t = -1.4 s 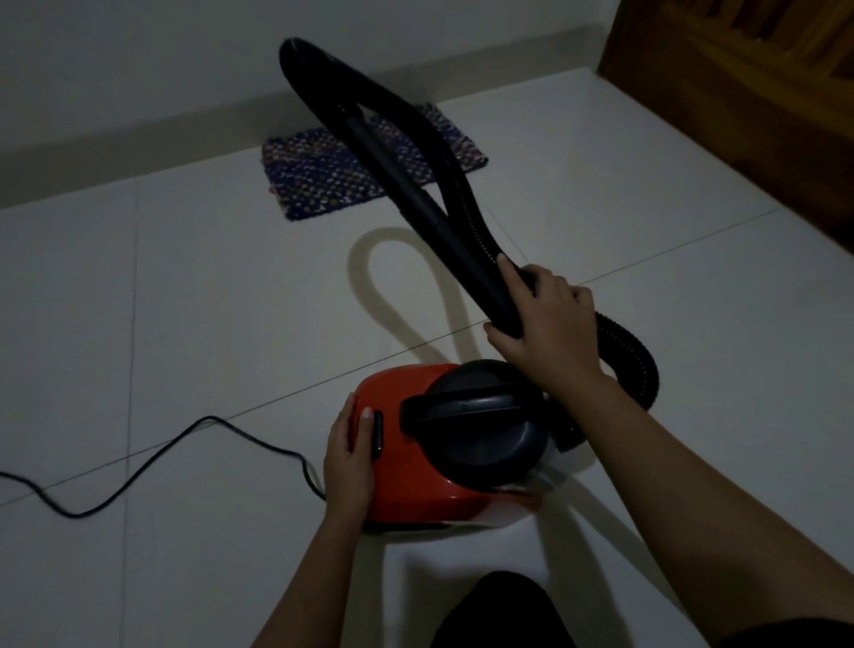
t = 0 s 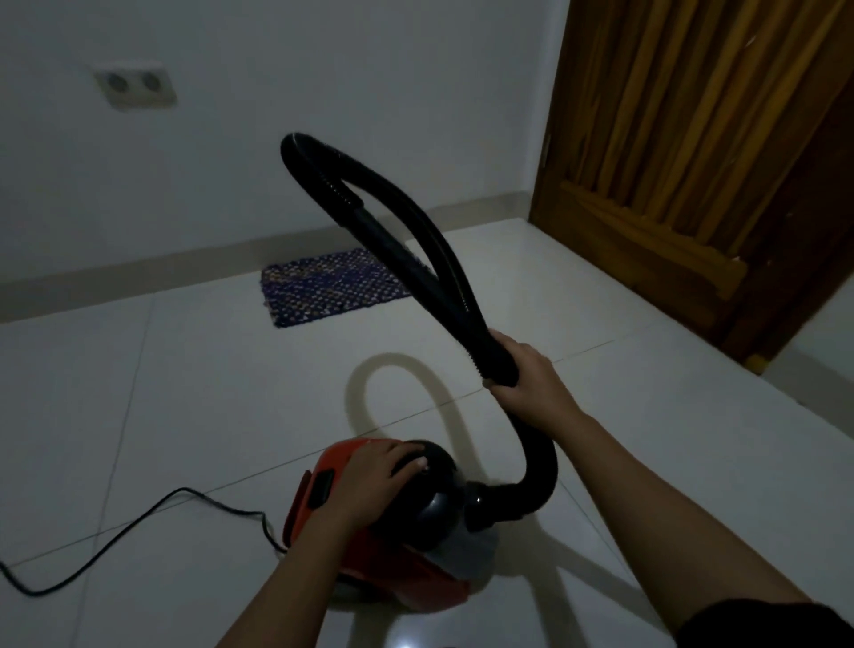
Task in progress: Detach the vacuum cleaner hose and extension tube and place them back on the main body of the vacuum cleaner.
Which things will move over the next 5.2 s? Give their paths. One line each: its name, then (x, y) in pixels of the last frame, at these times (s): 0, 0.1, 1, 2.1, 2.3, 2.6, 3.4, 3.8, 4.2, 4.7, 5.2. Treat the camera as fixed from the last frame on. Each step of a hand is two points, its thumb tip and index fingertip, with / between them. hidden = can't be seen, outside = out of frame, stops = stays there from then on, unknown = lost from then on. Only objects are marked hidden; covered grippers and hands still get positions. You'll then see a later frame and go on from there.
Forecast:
red and black vacuum cleaner body: (394, 524) (396, 521) (410, 521) (391, 324) (353, 247) (330, 189) (323, 205) (320, 236) (316, 237) (309, 229) (301, 236)
black vacuum hose and extension tube: (460, 314) (454, 317) (454, 318) (444, 128) (407, 86) (373, 56) (348, 54) (339, 103) (345, 114) (337, 87) (325, 91)
left hand: (424, 457)/(422, 446) (424, 459)/(422, 450) (426, 464)/(426, 438) (392, 295)/(381, 294) (365, 237)/(359, 234) (336, 179)/(328, 181) (315, 179)/(307, 172) (314, 216)/(312, 209) (315, 209)/(312, 203) (310, 202)/(308, 194) (298, 210)/(297, 201)
right hand: (481, 381)/(485, 325) (476, 379)/(472, 329) (480, 375)/(476, 342) (466, 166)/(473, 127) (424, 119)/(429, 80) (376, 80)/(385, 57) (348, 87)/(353, 60) (339, 130)/(351, 106) (333, 130)/(360, 110) (333, 116)/(342, 90) (326, 110)/(334, 93)

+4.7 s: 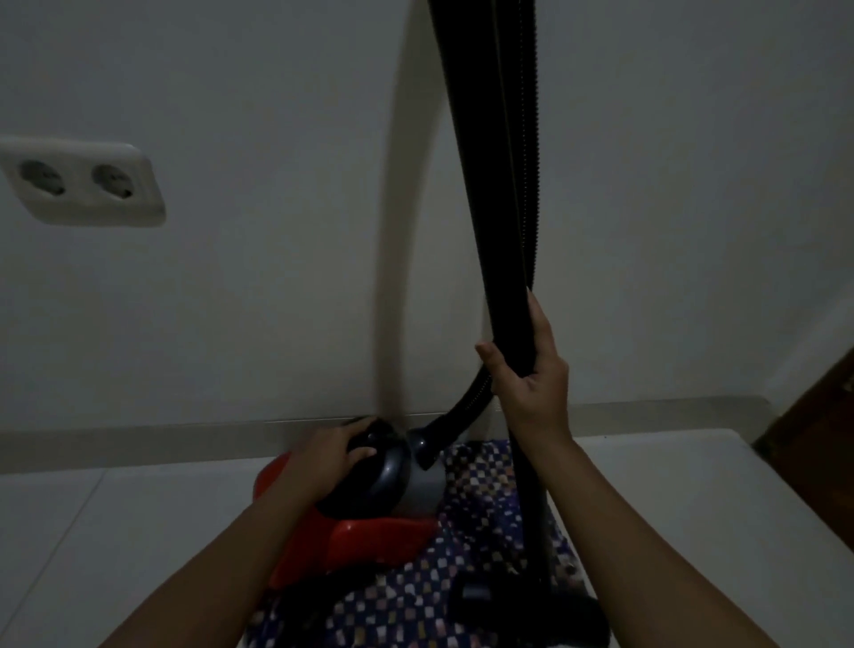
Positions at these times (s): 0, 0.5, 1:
red and black vacuum cleaner body: (355, 514) (339, 505) (337, 506)
black vacuum hose and extension tube: (510, 274) (472, 277) (471, 286)
left hand: (373, 446)/(376, 412) (350, 439)/(355, 409) (347, 438)/(349, 411)
right hand: (476, 341)/(521, 287) (462, 330)/(492, 279) (457, 338)/(485, 286)

